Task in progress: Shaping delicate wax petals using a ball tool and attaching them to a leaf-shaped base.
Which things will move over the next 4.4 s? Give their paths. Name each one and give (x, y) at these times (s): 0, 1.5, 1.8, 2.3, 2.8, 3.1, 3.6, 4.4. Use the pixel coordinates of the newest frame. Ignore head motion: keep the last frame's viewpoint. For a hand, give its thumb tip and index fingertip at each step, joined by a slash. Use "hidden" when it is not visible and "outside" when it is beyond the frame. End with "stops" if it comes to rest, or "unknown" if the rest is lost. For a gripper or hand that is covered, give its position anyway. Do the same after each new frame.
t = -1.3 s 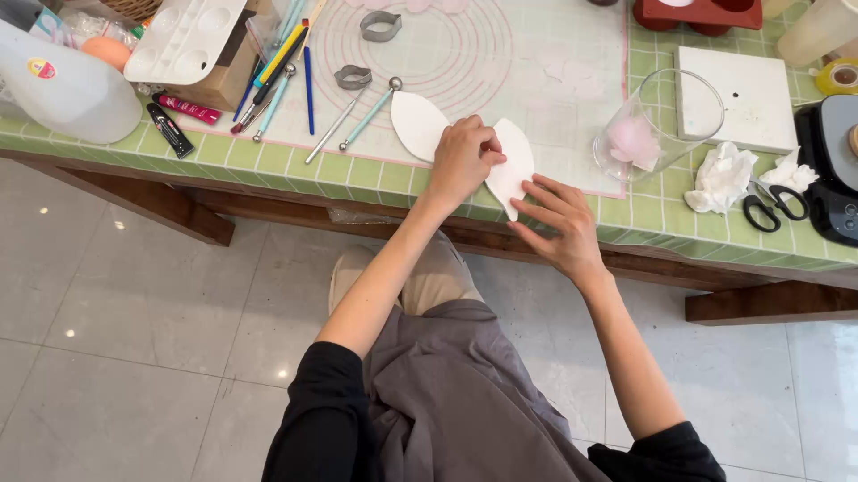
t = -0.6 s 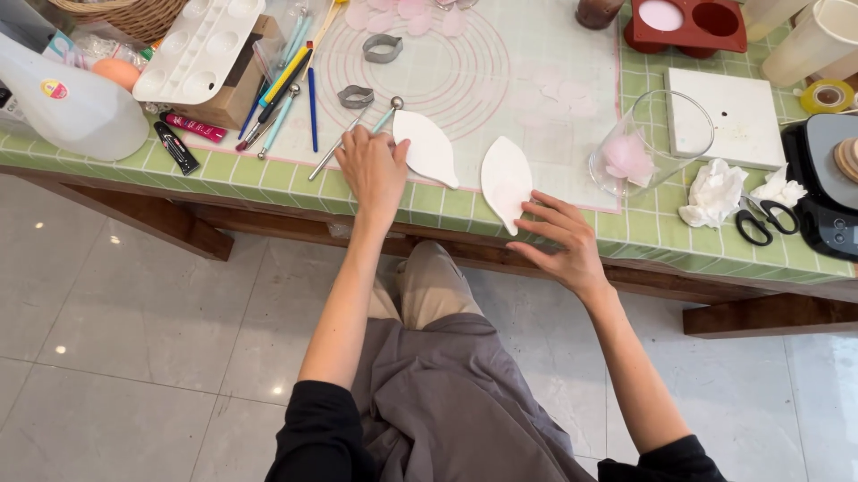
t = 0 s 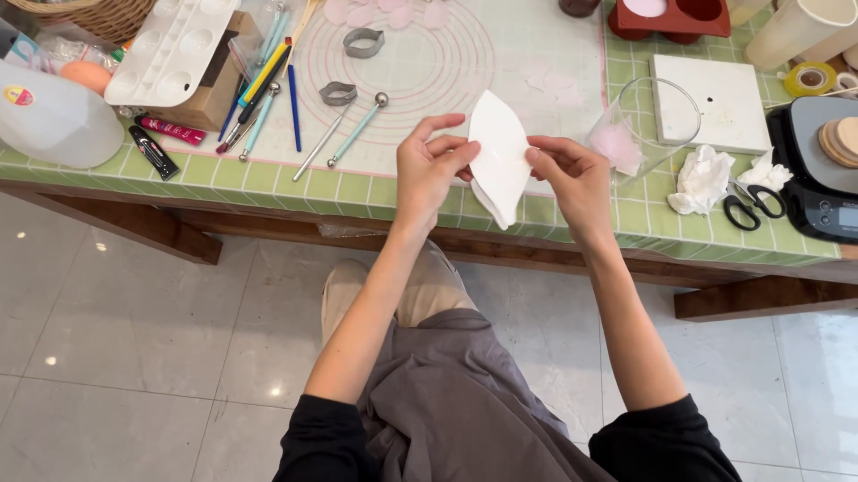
white leaf-shaped veiner mold half: (483, 199) hidden hidden hidden hidden hidden (511, 147) (503, 148)
left hand: (475, 144)/(465, 119) (498, 227)/(510, 206) (509, 213)/(509, 197) (502, 189)/(504, 188) (492, 187)/(502, 176) (491, 181)/(492, 181) (498, 185)/(494, 169) (492, 184)/(498, 163)
right hand: (532, 153)/(528, 141) (528, 201)/(512, 180) (535, 214)/(512, 193) (518, 200)/(515, 185) (516, 194)/(515, 178) (517, 194)/(519, 160) (526, 185)/(520, 165) (534, 178)/(520, 164)

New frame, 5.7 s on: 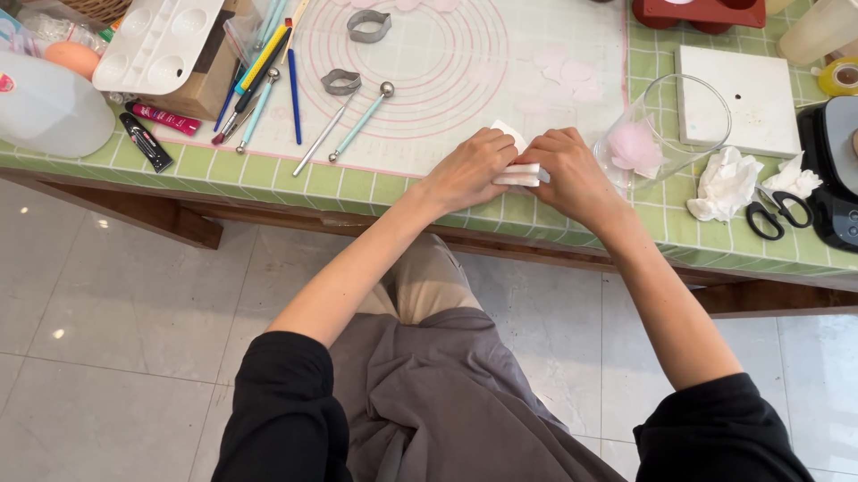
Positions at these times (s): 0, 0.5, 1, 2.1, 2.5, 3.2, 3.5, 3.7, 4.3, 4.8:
white leaf-shaped veiner mold half: (517, 162) (530, 162) (524, 162) (531, 180) (511, 166) (526, 196) (520, 182) (524, 172) (514, 185) (513, 200)
white leaf-shaped veiner mold half: (516, 181) (526, 178) (521, 173) hidden hidden hidden hidden (512, 194) (519, 213) (513, 204)
left hand: (511, 187)/(515, 163) (500, 181)/(502, 165) (501, 185)/(503, 163) (520, 172)/(520, 161) (528, 190)/(516, 177) (514, 226)/(505, 205) (518, 206)/(510, 198) (510, 164)/(507, 167) (522, 182)/(512, 178) (514, 236)/(513, 205)
right hand: (529, 182)/(518, 163) (529, 179)/(519, 164) (525, 177)/(516, 163) (517, 182)/(520, 162) (525, 187)/(520, 169) (548, 201)/(515, 211) (544, 202)/(513, 211) (525, 219)/(510, 211) stops

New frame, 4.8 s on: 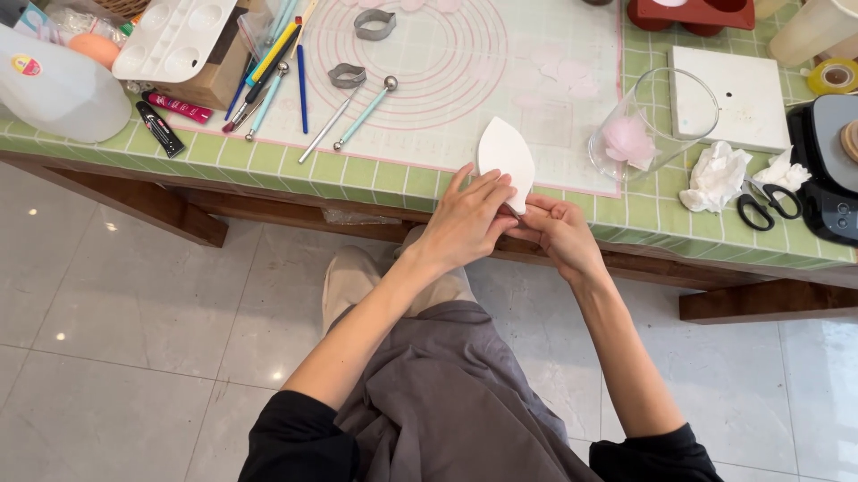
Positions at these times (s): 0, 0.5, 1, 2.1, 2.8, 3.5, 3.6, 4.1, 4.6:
white leaf-shaped veiner mold half: (505, 158) (506, 161) (492, 130) (429, 149) stops
white leaf-shaped veiner mold half: (509, 186) (504, 177) (498, 168) (501, 150) (499, 167) stops
thin pale pink wax petal: hidden hidden (504, 180) hidden (496, 152) (550, 236) (541, 238) (537, 243) (550, 255)
teal ball tool with large steel ball: (365, 114) (365, 114) (365, 114) (365, 114) (365, 114) (365, 114) (365, 113) (436, 177) (520, 254)
left hand: (511, 221)/(510, 191) (521, 231)/(513, 186) (474, 113)/(480, 119) (496, 185)/(495, 178) (488, 154)/(491, 152) (396, 147)/(390, 135) (357, 125)/(349, 110) (466, 190)/(447, 182) (513, 258)/(497, 257)
right hand: (525, 207)/(509, 198) (523, 210)/(508, 196) (516, 211)/(502, 202) (502, 195)/(494, 188) (615, 177)/(545, 151) (626, 200)/(532, 153) (616, 201)/(520, 156) (614, 206)/(530, 157) (641, 226)/(554, 165)

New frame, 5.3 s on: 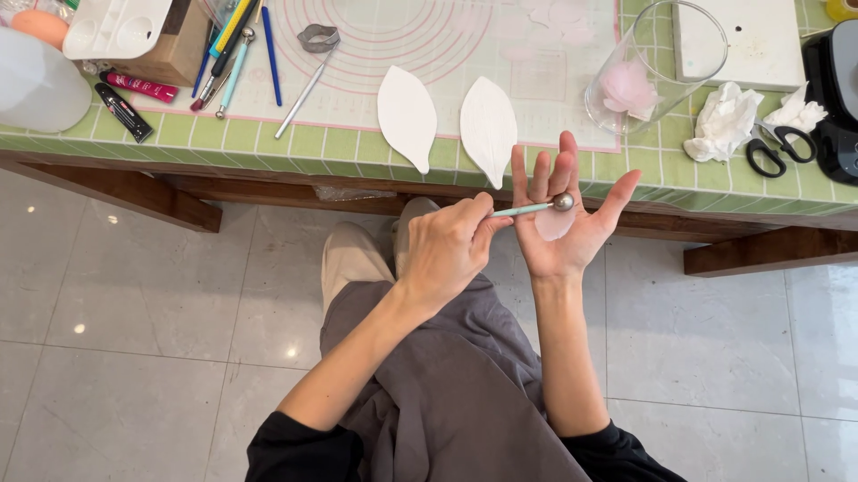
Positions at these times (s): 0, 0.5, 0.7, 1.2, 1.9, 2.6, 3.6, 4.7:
thin pale pink wax petal: (555, 220) (560, 227) (560, 225) (562, 219) (560, 229) (557, 219) (568, 221) (521, 172)
teal ball tool with large steel ball: (516, 210) (517, 216) (520, 209) (505, 220) (503, 216) (513, 232) (515, 238) (462, 190)
left hand: (508, 218)/(481, 221) (515, 221)/(492, 225) (516, 219)/(495, 223) (496, 225)/(480, 225) (503, 228)/(469, 224) (511, 240)/(484, 245) (517, 247)/(499, 247) (451, 191)/(456, 222)
right hand: (644, 177)/(567, 138) (627, 176)/(574, 133) (590, 188)/(572, 128) (646, 176)/(573, 124) (644, 179)/(556, 132) (642, 181)/(556, 126) (648, 177)/(555, 127) (532, 182)/(531, 145)

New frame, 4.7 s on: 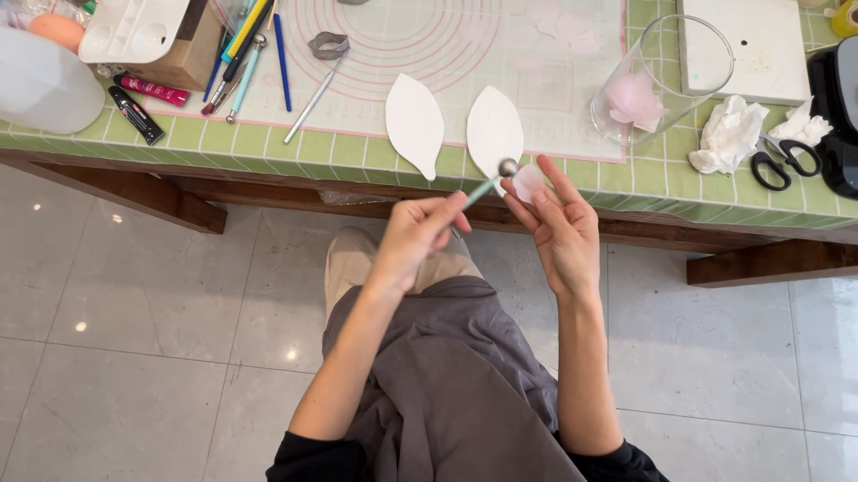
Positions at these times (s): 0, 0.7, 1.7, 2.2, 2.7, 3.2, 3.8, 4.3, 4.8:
thin pale pink wax petal: (530, 182) (488, 185) (462, 217) (453, 212) (449, 227) (451, 233) (454, 235) (468, 217) (476, 206)
teal ball tool with large steel ball: (472, 198) (354, 119) stops
left hand: (461, 199)/(465, 229) (473, 182)/(453, 151) (443, 213)/(446, 195) (425, 204)/(437, 191) (428, 213)/(433, 206) (429, 215)/(437, 210) (433, 216)/(436, 210) (459, 204)/(458, 191) (460, 204)/(464, 176)
right hand: (541, 192)/(540, 156) (495, 191)/(501, 155) (483, 213)/(467, 207) (478, 212)/(464, 205) (457, 222)/(455, 199) (455, 221)/(453, 208) (457, 220)/(454, 206) (501, 195)/(480, 184) (493, 203)/(493, 187)

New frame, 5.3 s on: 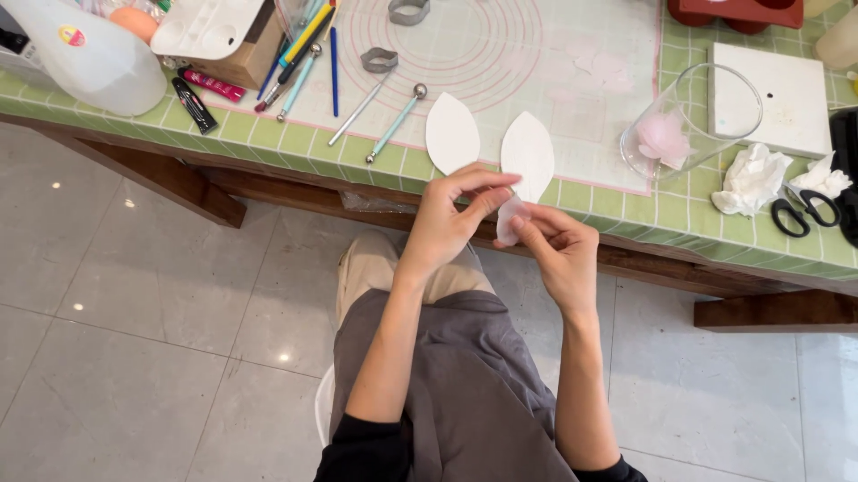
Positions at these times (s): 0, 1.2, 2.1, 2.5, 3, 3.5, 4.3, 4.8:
thin pale pink wax petal: (509, 221) (517, 187) (513, 165) (526, 129) hidden hidden hidden hidden
left hand: (502, 190)/(513, 176) (519, 166)/(525, 165) (511, 137)/(517, 137) (532, 141)/(526, 100) (453, 11)/outside outside (532, 60)/(542, 58) (527, 62)/(539, 56)
right hand: (520, 223)/(517, 205) (524, 198)/(507, 198) (522, 186)/(512, 172) (537, 155)/(538, 135) (597, 119)/(581, 117) (587, 120)/(574, 119) (593, 117)/(580, 120) (593, 115)/(579, 119)

